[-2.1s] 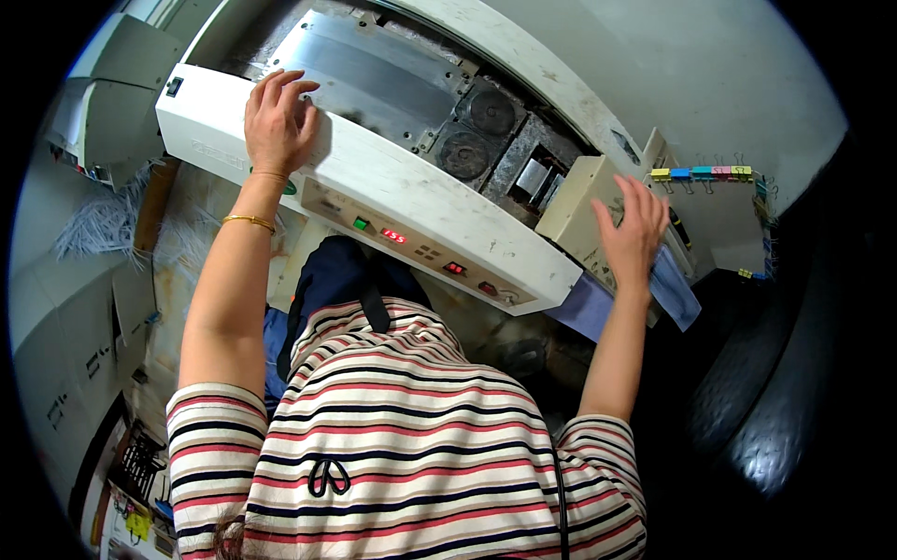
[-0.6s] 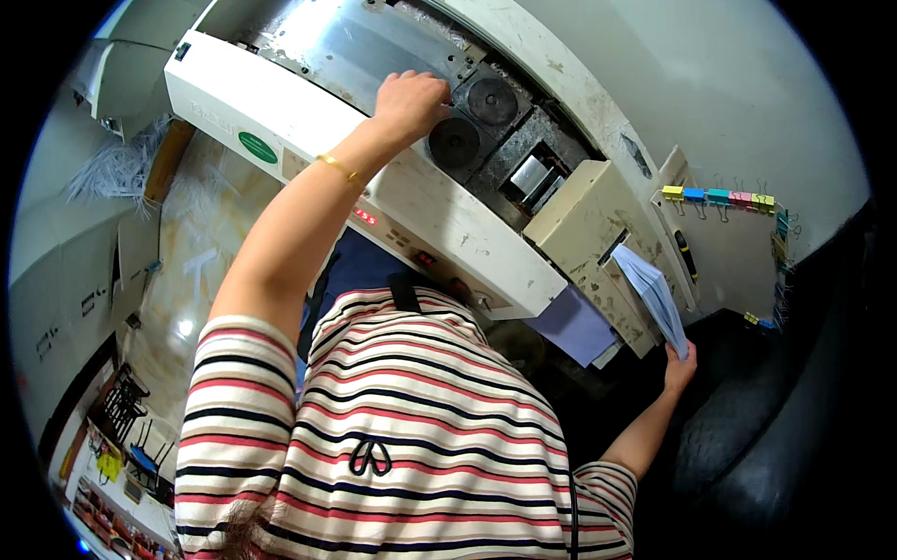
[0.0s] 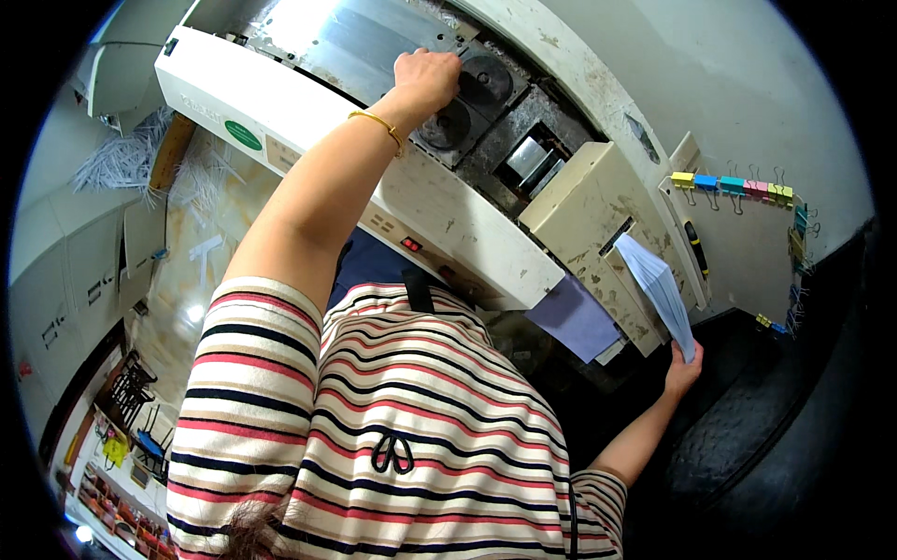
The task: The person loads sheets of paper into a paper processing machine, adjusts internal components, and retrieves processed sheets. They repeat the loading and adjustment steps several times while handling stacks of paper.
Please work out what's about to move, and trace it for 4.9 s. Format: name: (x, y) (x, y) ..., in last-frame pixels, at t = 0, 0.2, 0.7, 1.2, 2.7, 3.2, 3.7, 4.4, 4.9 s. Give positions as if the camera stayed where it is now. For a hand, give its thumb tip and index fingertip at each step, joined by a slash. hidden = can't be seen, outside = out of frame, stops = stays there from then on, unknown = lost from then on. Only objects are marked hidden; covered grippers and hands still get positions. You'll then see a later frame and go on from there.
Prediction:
booklet with lavender cover: (657, 294) (658, 292) (659, 289) (663, 295) (657, 315) (652, 308) (645, 280) (642, 277) (643, 336)
left hand: (452, 89)/(447, 83) (484, 90)/(473, 83) (522, 160)/(529, 153) (614, 267)/(664, 216) (663, 307)/(660, 293) (659, 301)/(656, 288) (663, 304)/(664, 278) (503, 206)/(514, 192) (601, 270)/(603, 256)
right hand: (677, 341)/(689, 336) (677, 341)/(689, 337) (677, 341)/(689, 335) (676, 344)/(688, 337) (696, 365)/(689, 351) (690, 360)/(684, 350) (657, 320)/(678, 295) (670, 312)/(679, 283) (683, 393)/(690, 371)

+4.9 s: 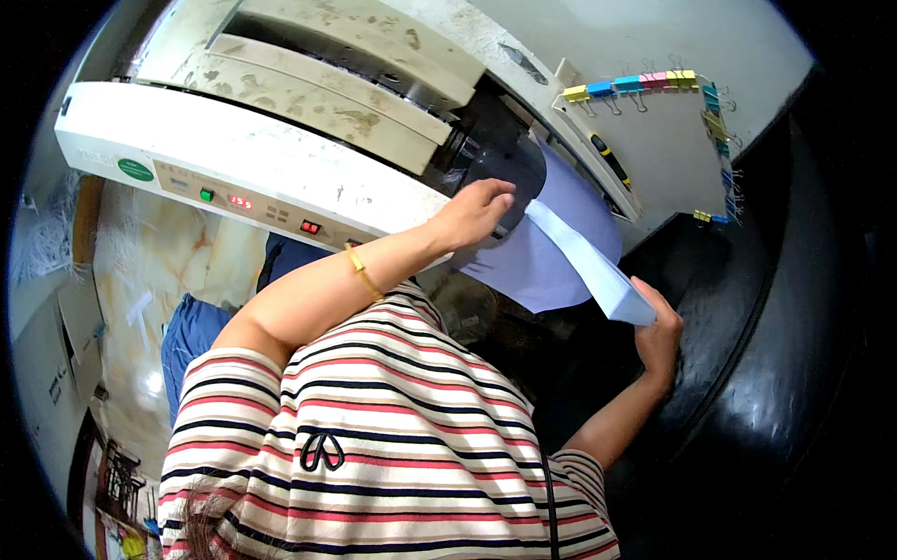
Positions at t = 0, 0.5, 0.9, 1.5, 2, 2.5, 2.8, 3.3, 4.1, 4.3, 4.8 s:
booklet with lavender cover: (577, 255) (586, 235) (527, 126) outside outside outside outside outside (173, 41) (190, 47) (168, 51)
left hand: (511, 199)/(511, 188) (538, 114)/(536, 128) (298, 29)/(316, 44) (291, 163)/(308, 130) (190, 133)/(194, 97) (198, 114)/(211, 98) (170, 102)/(184, 91) (163, 163)/(183, 161) (166, 64)/(156, 75) (184, 64)/(174, 69) (119, 46)/(115, 49)
right hand: (640, 301)/(640, 278) (673, 314)/(688, 276) (684, 211)/(711, 181) outside outside (566, 24)/(526, 18) (509, 23)/(481, 21) outside outside (185, 23)/(219, 0) (157, 74)/(170, 33)

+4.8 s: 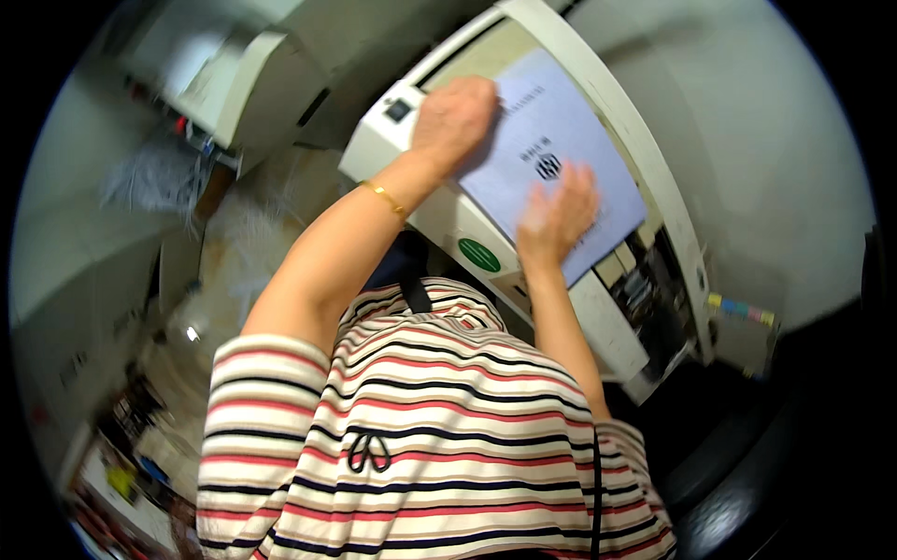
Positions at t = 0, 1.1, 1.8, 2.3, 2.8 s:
left hand: (490, 103)/(484, 101) (484, 96)/(475, 95) (511, 139)/(499, 139) (381, 152)/(379, 143) (373, 137)/(377, 116)
right hand: (535, 186)/(566, 164) (541, 241)/(582, 214) (685, 249)/(683, 242) (680, 240)/(674, 227) (637, 93)/(628, 89)

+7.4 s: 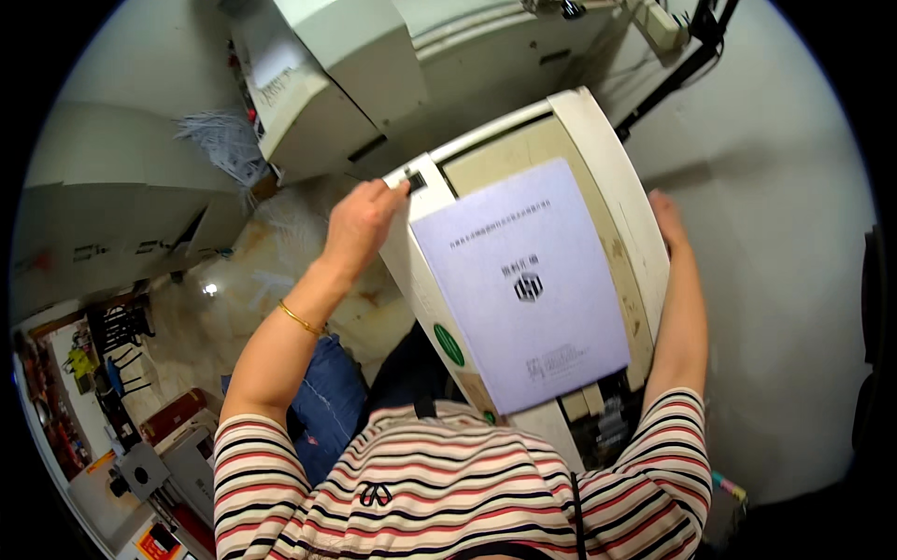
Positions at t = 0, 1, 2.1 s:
booklet with lavender cover: (524, 287) (532, 291) outside
left hand: (389, 204)/(399, 193) (388, 235)/(403, 227) (256, 221)/(267, 217)
right hand: (671, 192)/(667, 195) (595, 362)/(609, 333) unknown

